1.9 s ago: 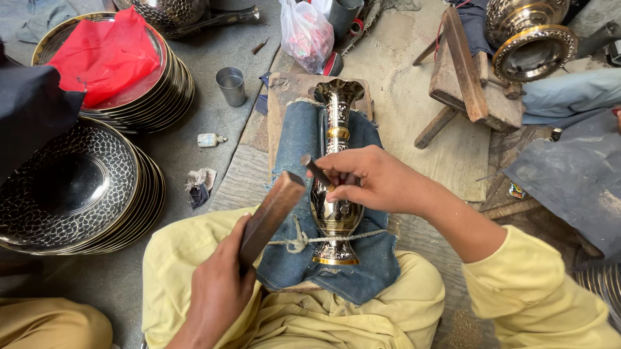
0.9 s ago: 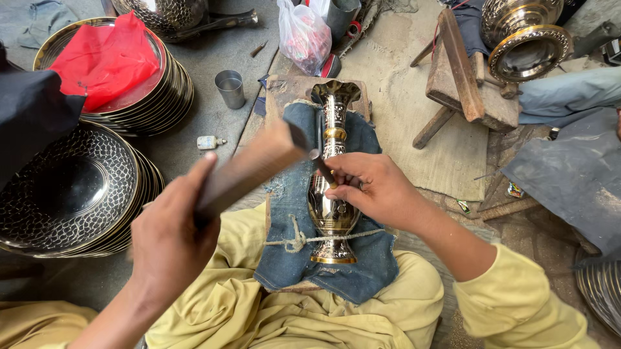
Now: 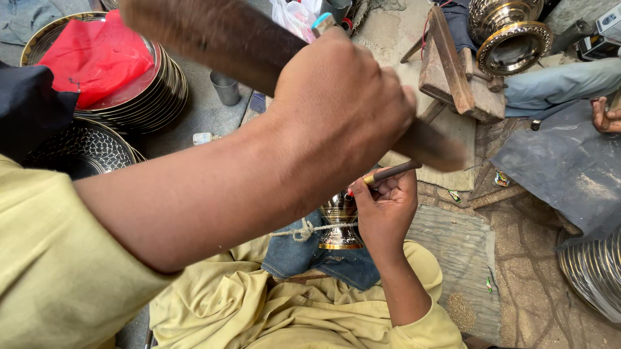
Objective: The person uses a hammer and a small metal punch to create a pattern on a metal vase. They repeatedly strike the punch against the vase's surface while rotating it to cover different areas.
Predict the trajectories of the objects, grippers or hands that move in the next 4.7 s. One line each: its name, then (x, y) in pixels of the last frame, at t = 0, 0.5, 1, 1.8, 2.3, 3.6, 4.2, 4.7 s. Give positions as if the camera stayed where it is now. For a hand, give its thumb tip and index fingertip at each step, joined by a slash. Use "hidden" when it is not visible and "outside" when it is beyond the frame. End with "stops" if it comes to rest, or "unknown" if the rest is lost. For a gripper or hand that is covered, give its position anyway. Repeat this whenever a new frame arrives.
wooden hammer stick: (306, 85) (277, 105) (232, 181) (240, 166) (256, 195) (232, 197) (280, 114) (351, 77)
small metal punch: (384, 175) (361, 154) (329, 163) (347, 164) (346, 173) (346, 181) (379, 160) hidden
left hand: (381, 117)/(394, 94) (259, 124)/(289, 71) (230, 211)/(230, 152) (239, 186)/(246, 126) (238, 224)/(249, 150) (231, 217)/(231, 164) (316, 111)/(339, 87) (408, 149)/(417, 122)
right hand: (355, 179)/(377, 173) (340, 175)/(350, 160) (332, 187)/(331, 171) (345, 185)/(341, 163) (344, 193)/(346, 175) (351, 192)/(342, 173) (360, 178)/(370, 161) (374, 179)/(392, 166)

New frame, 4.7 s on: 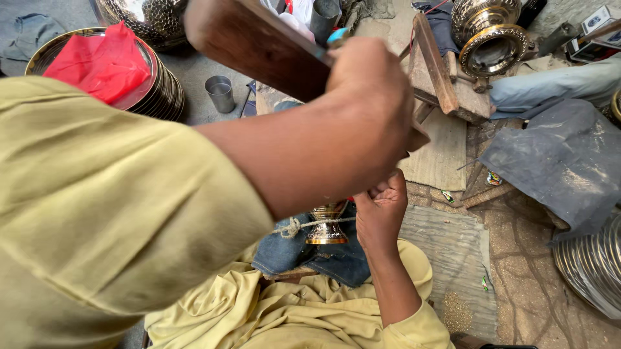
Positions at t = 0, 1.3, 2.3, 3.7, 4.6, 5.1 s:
wooden hammer stick: (315, 78) (250, 194) (192, 148) (223, 207) (211, 161) (219, 102)
small metal punch: hidden (328, 141) (309, 146) (289, 169) (307, 150) (347, 144)
left hand: (374, 145)/(382, 119) (284, 217)/(270, 197) (197, 157)/(218, 106) (217, 233)/(206, 180) (201, 181)/(219, 127) (247, 103)/(269, 88)
right hand: (352, 178)/(370, 165) (321, 165)/(318, 143) (311, 169)/(311, 145) (306, 188)/(293, 170) (313, 173)/(303, 144) (328, 162)/(340, 143)

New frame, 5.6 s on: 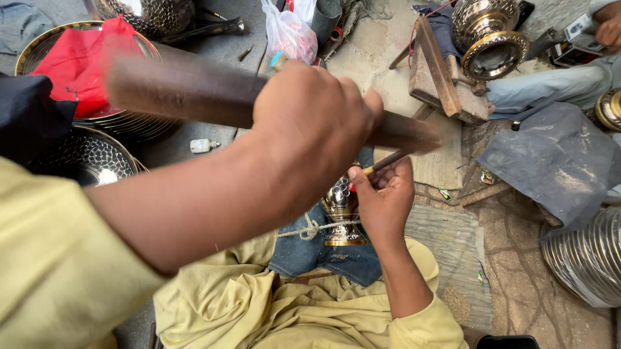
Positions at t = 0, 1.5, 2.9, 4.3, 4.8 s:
wooden hammer stick: (277, 107) (247, 110) (288, 101) (225, 184) (274, 98)
small metal punch: (380, 165) (366, 153) (373, 158) (366, 155) (382, 162)
left hand: (331, 137)/(350, 95) (271, 114)/(304, 86) (305, 112)/(342, 74) (233, 185)/(261, 143) (315, 108)/(337, 94)
right hand: (353, 168)/(375, 164) (347, 169)/(358, 150) (348, 175)/(364, 166) (352, 176)/(356, 153) (359, 176)/(371, 162)

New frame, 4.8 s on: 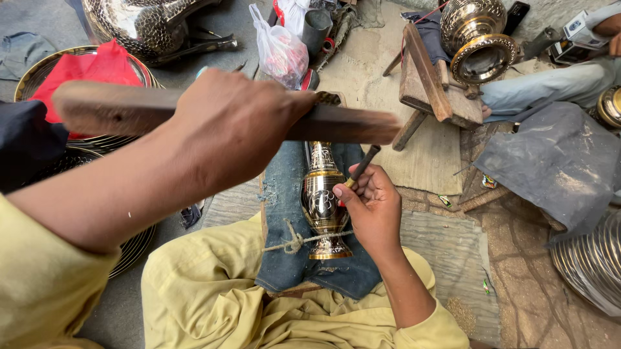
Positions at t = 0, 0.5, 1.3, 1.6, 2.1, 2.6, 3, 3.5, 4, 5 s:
wooden hammer stick: (231, 116) (350, 129) (231, 105) (252, 137) (242, 219) (291, 189) (308, 174) (232, 162) (347, 120) (277, 95)
small metal punch: (359, 172) (378, 190) (355, 176) (336, 166) (311, 194) (373, 148) (383, 152) (372, 190) (383, 196) (370, 180)
left hand: (273, 124)/(296, 109) (355, 151)/(368, 132) (286, 125)/(307, 108) (226, 170)/(249, 111) (233, 236)/(212, 198) (315, 199)/(309, 172) (318, 199)/(309, 160) (256, 163)/(284, 140) (385, 161)/(406, 133) (342, 143)/(341, 138)
right hand: (337, 187)/(349, 173) (349, 191)/(367, 188) (334, 189)/(347, 178) (325, 190)/(327, 176) (318, 205)/(304, 189) (352, 151)/(360, 143) (359, 155)/(378, 141) (348, 197)/(366, 181) (352, 198)/(376, 186) (343, 191)/(362, 180)

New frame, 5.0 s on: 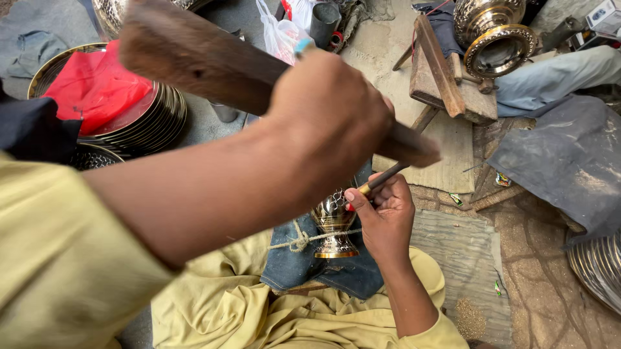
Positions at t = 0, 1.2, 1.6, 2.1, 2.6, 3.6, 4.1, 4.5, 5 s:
wooden hammer stick: (281, 92) (248, 241) (205, 257) (205, 238) (197, 195) (205, 174) (213, 185) (226, 216) (250, 211)
small metal punch: (378, 180) (319, 190) (308, 203) (314, 196) (369, 182) (347, 182) (341, 185) (325, 196) (338, 179)
left hand: (348, 142)/(348, 137) (243, 265)/(233, 217) (235, 262)/(197, 235) (223, 243)/(196, 208) (230, 187)/(257, 151) (226, 176)/(260, 119) (222, 191)/(244, 124) (233, 243)/(204, 198) (250, 233)/(238, 194)
right hand: (350, 191)/(370, 180) (325, 209)/(313, 187) (324, 213)/(300, 199) (323, 207)/(308, 187) (343, 193)/(360, 180) (330, 200)/(339, 184) (328, 202)/(336, 189) (323, 211)/(327, 195) (331, 190)/(328, 179)

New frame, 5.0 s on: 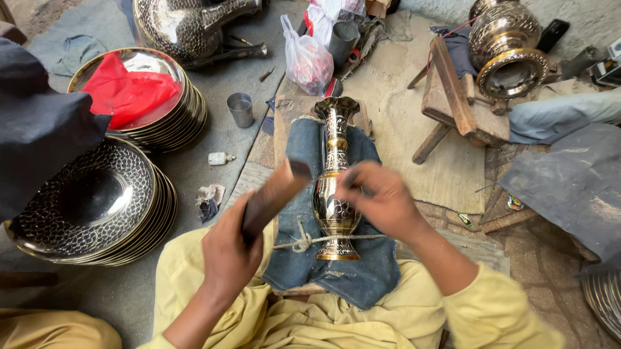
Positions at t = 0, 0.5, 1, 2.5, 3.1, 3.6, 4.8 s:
wooden hammer stick: (260, 208) (329, 182) (259, 200) (313, 120) (238, 146) (250, 196) (236, 193)
small metal punch: (349, 182) (392, 158) (361, 189) (389, 200) (370, 188) (344, 199) (334, 183)
left hand: (258, 230)/(250, 191) (344, 203)/(335, 160) (246, 236)/(240, 185) (356, 138)/(356, 124) (269, 148)/(305, 116) (244, 216)/(236, 169) (223, 207)/(242, 159)
right hand: (341, 193)/(339, 182) (374, 160)/(381, 154) (353, 207)/(352, 183) (359, 200)/(383, 197) (348, 201)/(360, 189) (341, 212)/(341, 198) (333, 199)/(332, 171)

